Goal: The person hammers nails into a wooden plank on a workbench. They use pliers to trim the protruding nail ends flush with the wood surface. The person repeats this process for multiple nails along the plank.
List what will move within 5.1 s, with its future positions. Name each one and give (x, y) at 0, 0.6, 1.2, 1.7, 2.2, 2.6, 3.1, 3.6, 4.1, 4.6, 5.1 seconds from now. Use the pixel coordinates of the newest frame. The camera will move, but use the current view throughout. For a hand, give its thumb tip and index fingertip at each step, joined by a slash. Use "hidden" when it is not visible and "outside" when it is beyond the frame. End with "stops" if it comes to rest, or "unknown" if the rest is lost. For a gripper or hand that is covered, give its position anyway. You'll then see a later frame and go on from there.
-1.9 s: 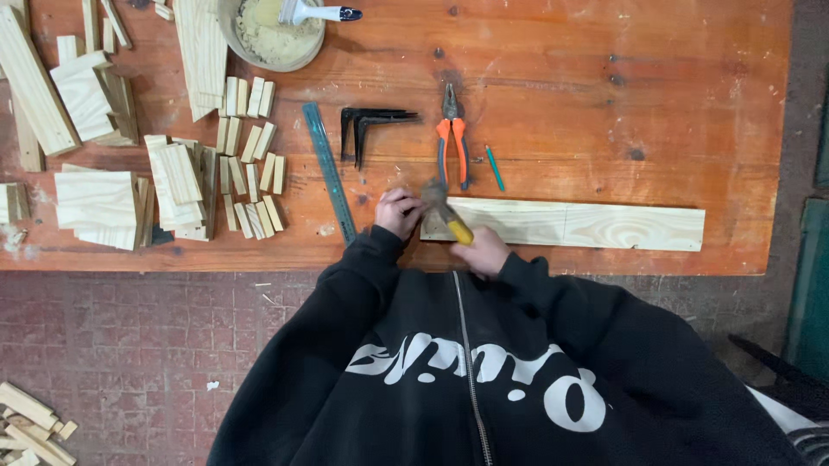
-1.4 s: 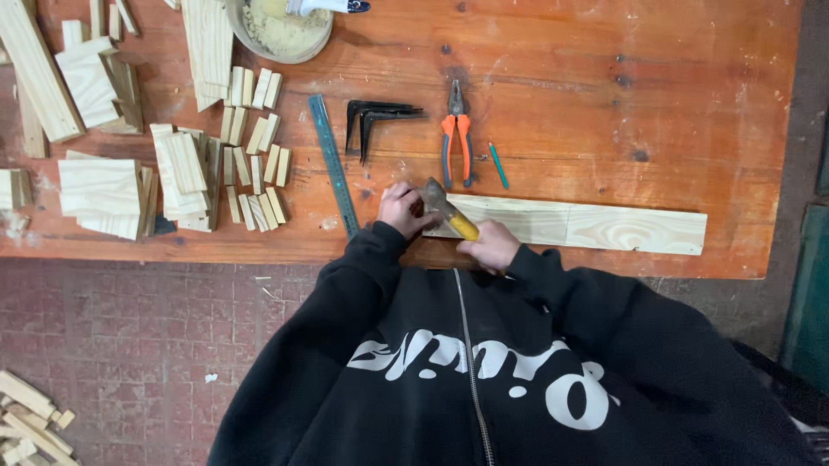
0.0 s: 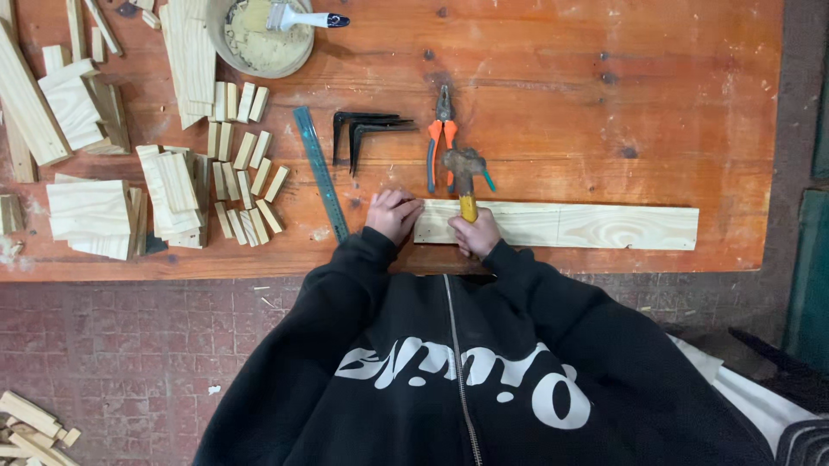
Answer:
yellow-handled hammer: (465, 188) (447, 196) (450, 194) (450, 193) (452, 203) (444, 217) (447, 224) (474, 187) (469, 178) (473, 170) (521, 114)
left hand: (423, 208)/(422, 205) (420, 206)/(419, 209) (422, 204)/(422, 209) (420, 210)/(420, 208) (423, 225)/(414, 197) (423, 224)/(414, 196) (423, 225)/(411, 196) (422, 213)/(419, 198) (423, 199)/(422, 202) (425, 202)/(422, 202) (442, 174)/(422, 154)
right hand: (449, 221)/(458, 230) (446, 224)/(452, 232) (448, 222)/(454, 230) (447, 221)/(453, 230) (437, 231)/(452, 243) (432, 239)/(447, 251) (438, 241)/(451, 255) (459, 220)/(463, 236) (458, 211)/(463, 222) (465, 202)/(469, 210) (510, 142)/(524, 152)

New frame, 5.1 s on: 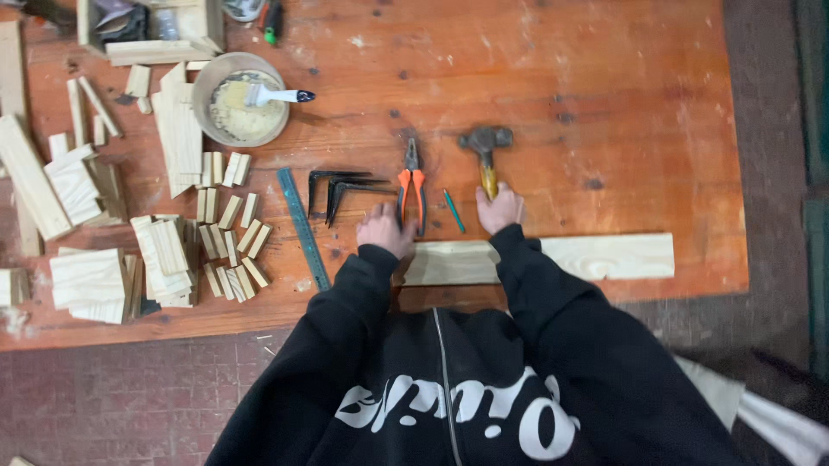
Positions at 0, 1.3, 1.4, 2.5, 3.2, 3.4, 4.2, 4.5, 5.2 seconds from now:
orange-handled pliers: (412, 179) (448, 225) (443, 234) (409, 259) (420, 267) (413, 265) (412, 262) (412, 261) (419, 273)
left hand: (415, 223)/(395, 206) (391, 266)/(378, 263) (387, 271)/(369, 263) (400, 261)/(396, 261) (398, 279)/(385, 258) (402, 279)/(385, 266) (402, 275)/(383, 267) (402, 275)/(381, 268) (394, 264)/(386, 256)
right hand: (479, 188)/(494, 196) (445, 256)/(435, 233) (443, 259)/(440, 252) (399, 292)/(413, 284) (426, 300)/(437, 293) (421, 297)/(431, 291) (426, 288)/(430, 254) (430, 287)/(433, 254) (420, 306)/(417, 292)

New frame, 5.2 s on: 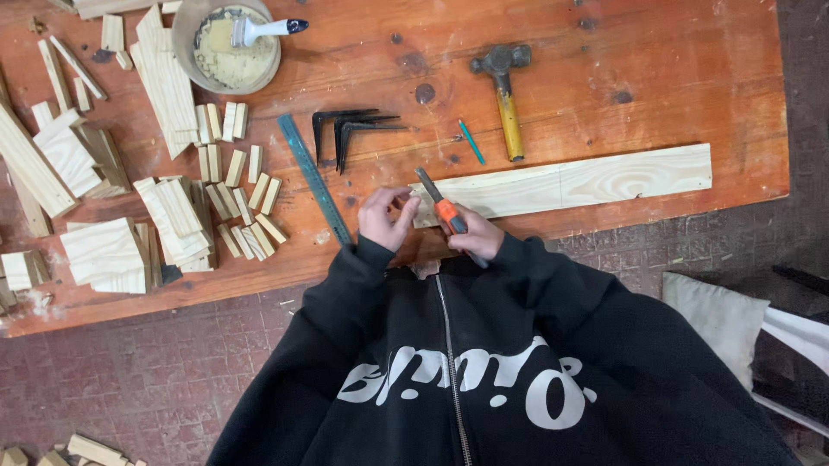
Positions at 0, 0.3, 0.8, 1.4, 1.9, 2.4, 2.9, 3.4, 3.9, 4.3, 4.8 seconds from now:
orange-handled pliers: (444, 210) (438, 214) (430, 214) (456, 195) (472, 184) (478, 179) (505, 173) (487, 181) (450, 136) (434, 122) (437, 126)
left hand: (419, 201)/(409, 193) (417, 194)/(417, 194) (408, 194)/(406, 196) (366, 186)/(376, 197) (367, 194)/(368, 192) (384, 200)/(381, 199) (411, 201)/(410, 197) (414, 204)/(410, 200) (409, 207)/(405, 204) (393, 200)/(393, 196) (426, 191)/(422, 183)
right hand: (449, 243)/(444, 230) (438, 252)/(432, 234) (435, 241)/(433, 239) (454, 215)/(445, 199) (475, 205)/(462, 187) (478, 205)/(470, 182) (499, 192)/(511, 166) (488, 205)/(492, 172) (445, 159)/(456, 131) (427, 141)/(446, 111) (427, 182)/(427, 174)

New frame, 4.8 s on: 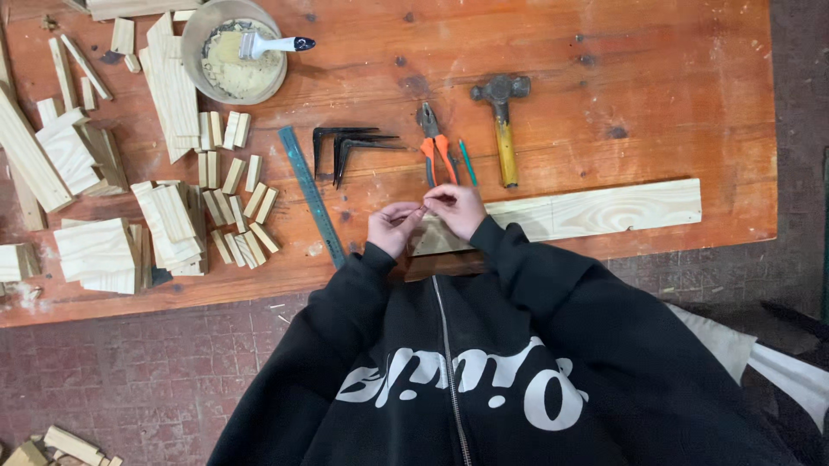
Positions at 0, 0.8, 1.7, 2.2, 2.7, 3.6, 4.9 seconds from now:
left hand: (422, 210)/(418, 202) (407, 227)/(399, 225) (410, 223)/(411, 215) (416, 217)/(414, 213) (419, 216)/(417, 215) stops
right hand: (423, 202)/(423, 194) (426, 213)/(424, 208) (421, 216)/(420, 217) (427, 220)/(418, 217) (427, 221)/(422, 220) (497, 164)/(502, 147) (500, 156)/(518, 144)

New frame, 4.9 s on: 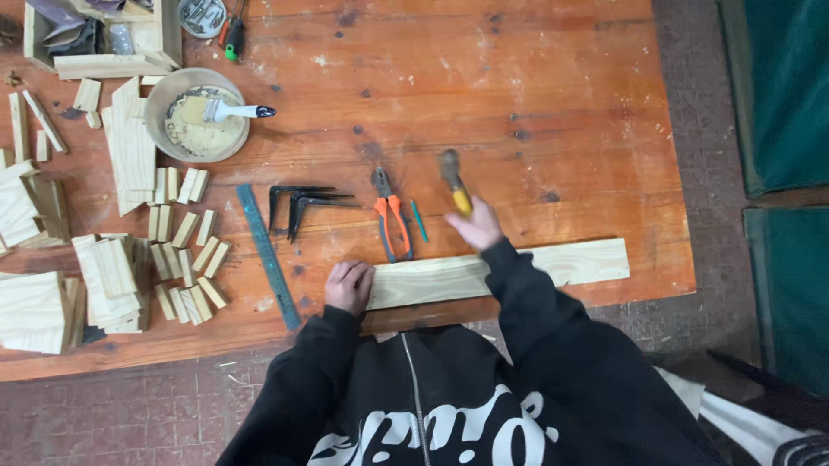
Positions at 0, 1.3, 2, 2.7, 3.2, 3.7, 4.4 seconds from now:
yellow-handled hammer: (457, 189) (397, 291) (400, 290) (414, 285) (399, 290) stops
right hand: (447, 218)/(465, 207) (399, 317)/(407, 310) (402, 317)/(409, 306) (414, 312)/(416, 310) (404, 317)/(411, 308) (401, 317)/(408, 307) (395, 316)/(404, 308)

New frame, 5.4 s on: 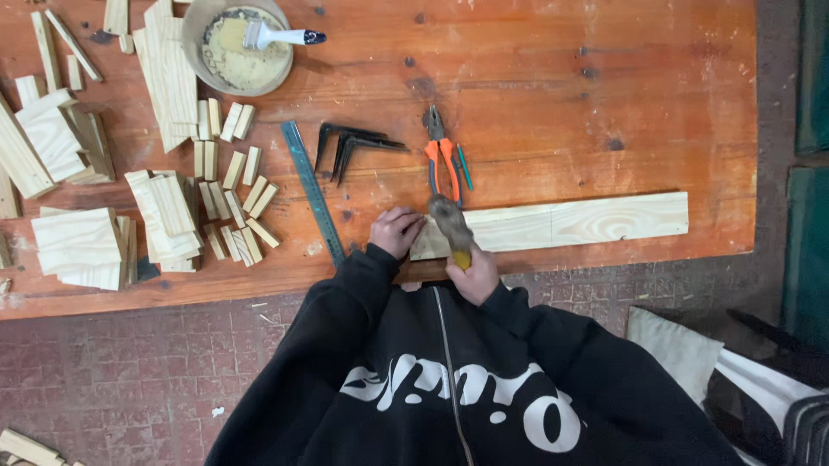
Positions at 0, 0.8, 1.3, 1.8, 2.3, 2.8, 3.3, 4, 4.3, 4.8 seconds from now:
yellow-handled hammer: (455, 236) (467, 229) (456, 239) (475, 250) (476, 233) (469, 224) (504, 130) stops
orange-handled pliers: (439, 150) (439, 150) (439, 150) (439, 150) (439, 150) (439, 150) (439, 150) (439, 150) (436, 148) (463, 220)
left hand: (422, 219)/(422, 217) (426, 226)/(421, 212) (428, 230)/(414, 214) (428, 235)/(413, 218) (430, 233)/(420, 220) (428, 221)/(427, 220) (435, 222)/(424, 208) (435, 237)/(417, 214) (427, 242)/(409, 219) (415, 242)/(406, 221)
right hand: (451, 263)/(458, 256) (461, 258)/(467, 250) (453, 265)/(460, 258) (456, 260)/(464, 252) (470, 261)/(478, 253) (467, 253)/(471, 249) (498, 157)/(513, 144) (431, 168)/(450, 155) (417, 175)/(441, 165) (461, 227)/(459, 240)

